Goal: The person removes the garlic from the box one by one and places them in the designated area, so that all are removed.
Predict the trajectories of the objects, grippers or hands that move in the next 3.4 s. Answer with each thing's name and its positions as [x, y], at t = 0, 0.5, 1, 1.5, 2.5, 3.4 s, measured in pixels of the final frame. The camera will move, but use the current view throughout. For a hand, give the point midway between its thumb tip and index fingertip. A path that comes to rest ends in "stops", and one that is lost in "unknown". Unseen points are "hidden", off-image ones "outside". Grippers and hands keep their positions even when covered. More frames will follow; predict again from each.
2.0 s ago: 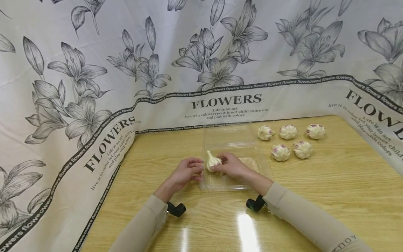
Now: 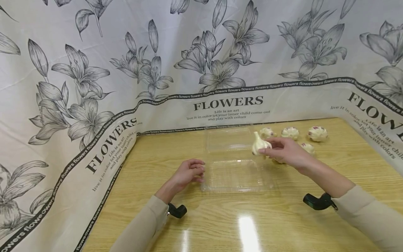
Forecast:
white garlic bulb: [260, 146] [283, 142] [310, 138] [328, 141] hidden [331, 148]
right hand: [267, 144] [292, 140] [317, 137] [335, 139] unknown

